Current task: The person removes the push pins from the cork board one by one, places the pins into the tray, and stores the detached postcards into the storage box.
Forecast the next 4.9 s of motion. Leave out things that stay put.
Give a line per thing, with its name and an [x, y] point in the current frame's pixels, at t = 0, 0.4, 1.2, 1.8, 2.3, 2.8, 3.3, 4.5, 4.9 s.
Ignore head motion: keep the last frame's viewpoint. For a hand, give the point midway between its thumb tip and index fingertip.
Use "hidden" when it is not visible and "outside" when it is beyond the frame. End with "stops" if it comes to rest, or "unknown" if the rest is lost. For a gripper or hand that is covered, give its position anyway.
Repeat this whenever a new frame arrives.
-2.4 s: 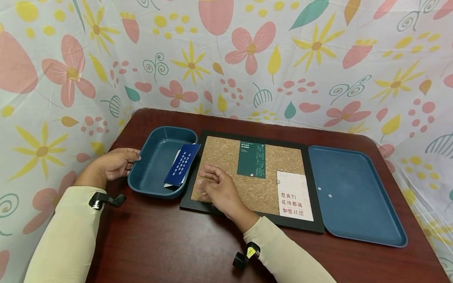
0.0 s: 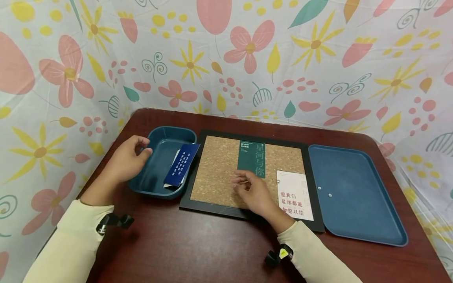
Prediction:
left hand: [157, 146] [188, 157] [230, 187] [245, 194] [251, 189] stops
right hand: [241, 179] [247, 177] [258, 178] [258, 176] stops

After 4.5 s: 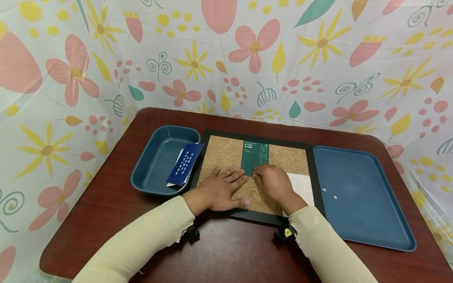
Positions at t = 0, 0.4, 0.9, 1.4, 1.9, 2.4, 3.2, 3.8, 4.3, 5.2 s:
small silver push pin: [254, 175] [254, 174] [254, 174] [254, 173] [254, 174] [260, 173] [269, 173] [276, 175] [282, 175] [293, 178]
right hand: [260, 174] [260, 175] [260, 173] [260, 173] [261, 173] [267, 173] [277, 173] [284, 175] [290, 176] [301, 179]

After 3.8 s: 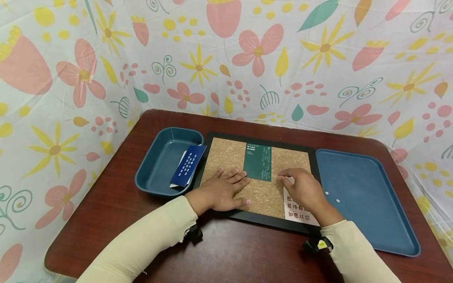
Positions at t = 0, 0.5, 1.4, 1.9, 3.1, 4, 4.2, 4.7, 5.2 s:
small silver push pin: [278, 177] [285, 178] [295, 180] [301, 182] [313, 183] [320, 185] [322, 185] [327, 187] [330, 189]
right hand: [287, 177] [292, 178] [303, 181] [310, 182] [320, 184] [327, 185] [329, 185] [334, 186] [335, 187]

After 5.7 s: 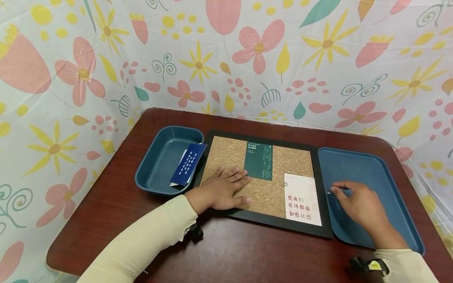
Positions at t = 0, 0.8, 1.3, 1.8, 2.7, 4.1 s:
right hand: [338, 187] [333, 185] [325, 184] [320, 183] [309, 178] [293, 177]

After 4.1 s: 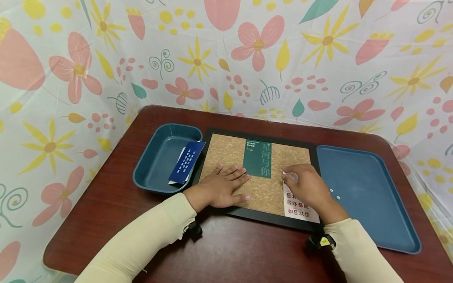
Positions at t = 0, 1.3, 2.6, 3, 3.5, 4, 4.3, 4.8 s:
right hand: [292, 175] [278, 175] [278, 165] [279, 163] [280, 167] [283, 169] stops

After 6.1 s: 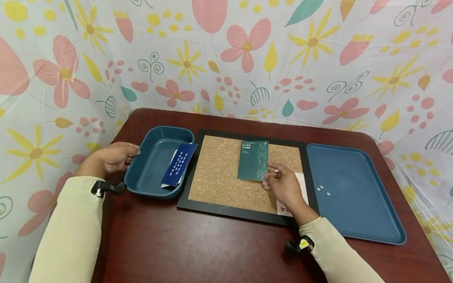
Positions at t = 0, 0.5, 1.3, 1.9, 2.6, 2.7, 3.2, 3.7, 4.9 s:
dark green postcard: [253, 160] [248, 157] [222, 158] [209, 161] [207, 158] [205, 158] [195, 158] [185, 162] [169, 168]
right hand: [275, 170] [269, 168] [243, 168] [231, 171] [228, 168] [227, 167] [216, 167] [203, 167] [214, 173]

